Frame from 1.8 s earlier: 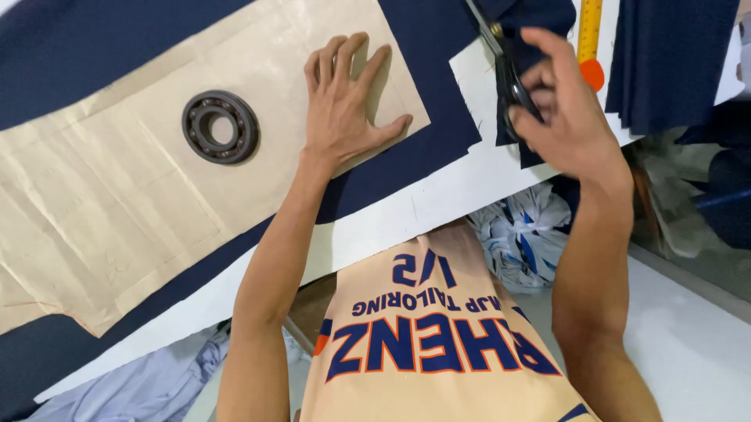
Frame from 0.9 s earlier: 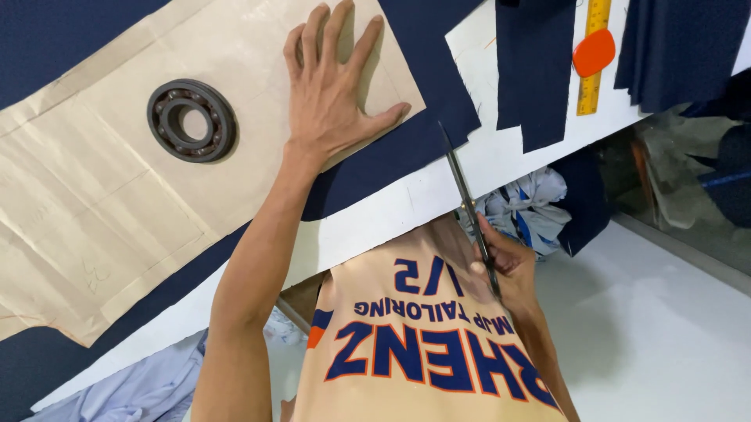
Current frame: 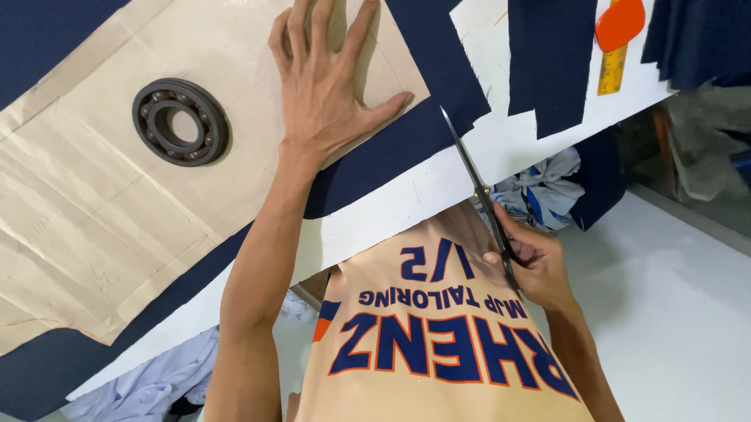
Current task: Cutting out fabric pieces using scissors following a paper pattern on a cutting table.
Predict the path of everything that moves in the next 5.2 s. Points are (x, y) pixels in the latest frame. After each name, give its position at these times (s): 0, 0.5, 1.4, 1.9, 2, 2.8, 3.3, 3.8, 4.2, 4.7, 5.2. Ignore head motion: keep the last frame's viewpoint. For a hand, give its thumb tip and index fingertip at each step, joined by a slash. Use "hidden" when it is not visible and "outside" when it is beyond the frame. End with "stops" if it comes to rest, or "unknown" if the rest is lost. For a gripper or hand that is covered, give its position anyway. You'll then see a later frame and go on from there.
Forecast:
black tailor's scissors: (481, 193) (476, 185) (468, 162) (463, 153) (463, 151) (454, 133) (453, 129) (446, 111) (442, 105) (437, 93) (430, 77)
left hand: (416, 90)/outside (419, 90)/outside (420, 89)/outside (423, 92)/outside (423, 93)/outside (423, 89)/outside (377, 49)/outside (392, 52)/outside stops
right hand: (485, 256)/(499, 202) (482, 251)/(494, 195) (472, 231)/(487, 172) (466, 222)/(481, 165) (466, 221)/(480, 165) (453, 202)/(471, 141) (453, 200)/(469, 140) (445, 185)/(461, 123) (441, 178)/(458, 114) (436, 170)/(453, 104) (430, 152)/(447, 87)

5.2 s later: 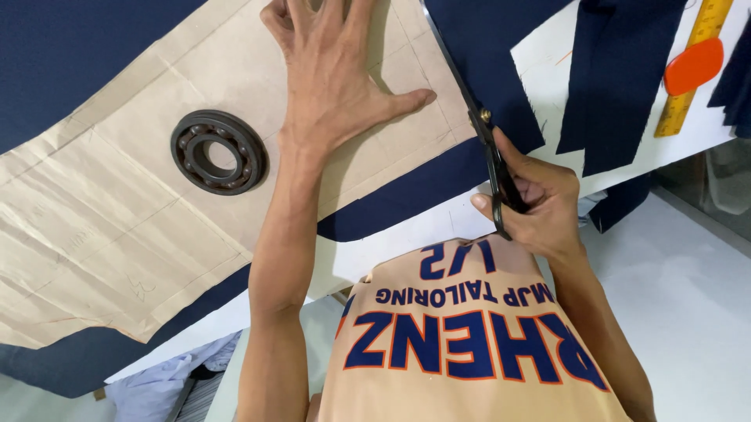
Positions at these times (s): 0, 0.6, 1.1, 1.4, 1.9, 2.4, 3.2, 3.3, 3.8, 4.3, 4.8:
black tailor's scissors: (479, 120) (470, 101) (464, 89) (463, 86) (460, 73) (455, 61) (445, 37) (444, 38) (443, 33) (555, 144) (638, 78)
left hand: (437, 95)/outside (438, 96)/outside (436, 101)/outside (435, 102)/outside (442, 102)/outside (441, 104)/outside (442, 103)/outside (443, 103)/outside (436, 102)/outside (456, 204)/(457, 181) (401, 243)/(393, 244)
right hand: (472, 196)/(496, 131) (462, 180)/(488, 112) (457, 170)/(483, 103) (458, 169)/(484, 100) (456, 159)/(480, 89) (448, 150)/(473, 77) (441, 129)/(463, 50) (443, 129)/(463, 52) (446, 124)/(463, 44) (590, 217)/(581, 155) outside/(690, 59)

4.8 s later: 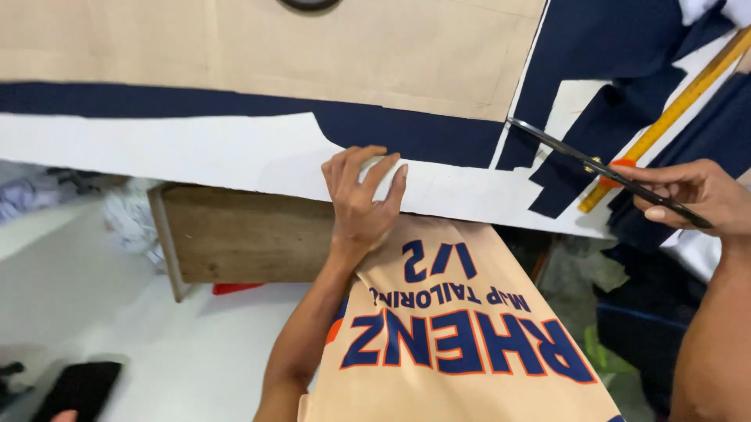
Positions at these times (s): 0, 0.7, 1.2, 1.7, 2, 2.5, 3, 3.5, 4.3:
black tailor's scissors: (590, 163) (579, 132) (573, 130) (592, 136) (575, 130) (561, 126) (551, 125) (539, 123) (507, 121)
left hand: (403, 163)/(398, 158) (440, 147)/(406, 148) (445, 147)/(409, 148) (442, 148)/(407, 150) (441, 148)/(408, 149) (440, 148)/(407, 148) stops
right hand: (645, 218)/(621, 166) (646, 166)/(602, 128) (641, 166)/(593, 125) (659, 168)/(613, 130) (645, 162)/(594, 124) (630, 157)/(583, 120) (618, 161)/(574, 119) (608, 158)/(563, 119) (564, 156)/(527, 117)

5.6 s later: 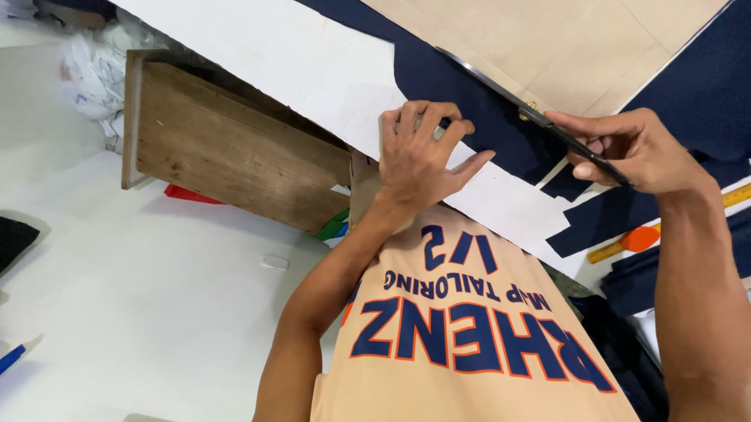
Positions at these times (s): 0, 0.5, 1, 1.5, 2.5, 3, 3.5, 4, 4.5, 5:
black tailor's scissors: (530, 113) (519, 102) (506, 92) (492, 84) (452, 55) (429, 37) (409, 24) (378, 9) (365, 2) outside
left hand: (496, 147)/(469, 129) (492, 146)/(467, 128) (487, 145)/(466, 130) (484, 143)/(462, 130) (477, 156)/(459, 134) (447, 189)/(441, 160) (360, 82)/(346, 62) (270, 20)/outside (232, 16)/outside (224, 15)/outside
right hand: (572, 175)/(552, 117) (564, 163)/(539, 107) (555, 152)/(528, 96) (538, 144)/(513, 90) (500, 117)/(477, 59) (478, 98)/(454, 39) (460, 82)/(435, 29) (433, 69)/(405, 13) (415, 66)/(393, 9) (405, 59)/outside

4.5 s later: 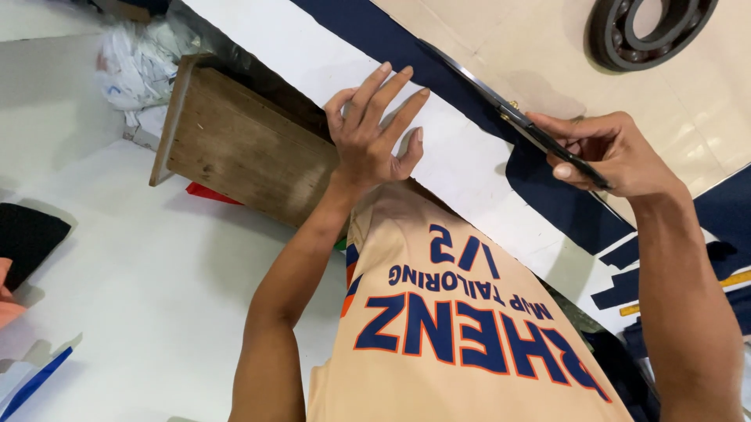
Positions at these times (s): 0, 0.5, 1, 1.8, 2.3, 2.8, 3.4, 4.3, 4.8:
black tailor's scissors: (510, 113) (499, 101) (486, 89) (460, 66) (462, 73) (462, 70) (453, 63) (429, 34) (414, 20)
left hand: (421, 126)/(427, 92) (416, 126)/(425, 88) (413, 124)/(424, 87) (407, 121)/(419, 84) outside unknown
right hand: (552, 175)/(531, 120) (540, 165)/(520, 107) (530, 153)/(509, 98) (504, 130)/(483, 72) (506, 132)/(485, 77) (510, 133)/(486, 76) (496, 128)/(478, 69) (476, 102)/(454, 41) (461, 84)/(435, 24)

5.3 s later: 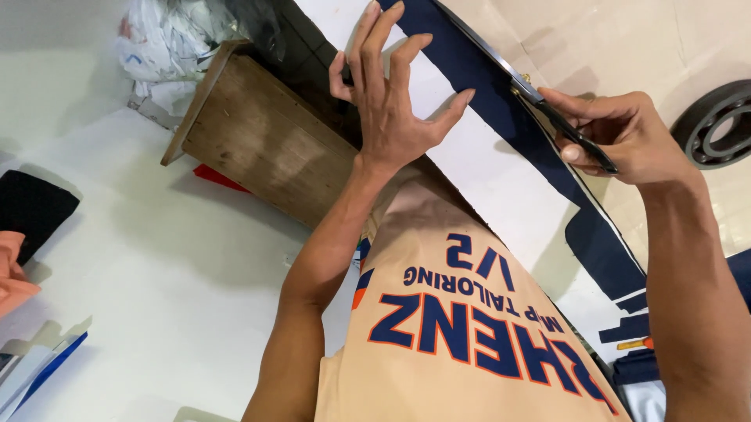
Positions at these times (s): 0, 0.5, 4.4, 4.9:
black tailor's scissors: (523, 88) (510, 70) (459, 4) (495, 65)
right hand: (562, 155)/(545, 93) (551, 140)/(526, 77) (510, 81)/(486, 16) (527, 151)/(519, 76)

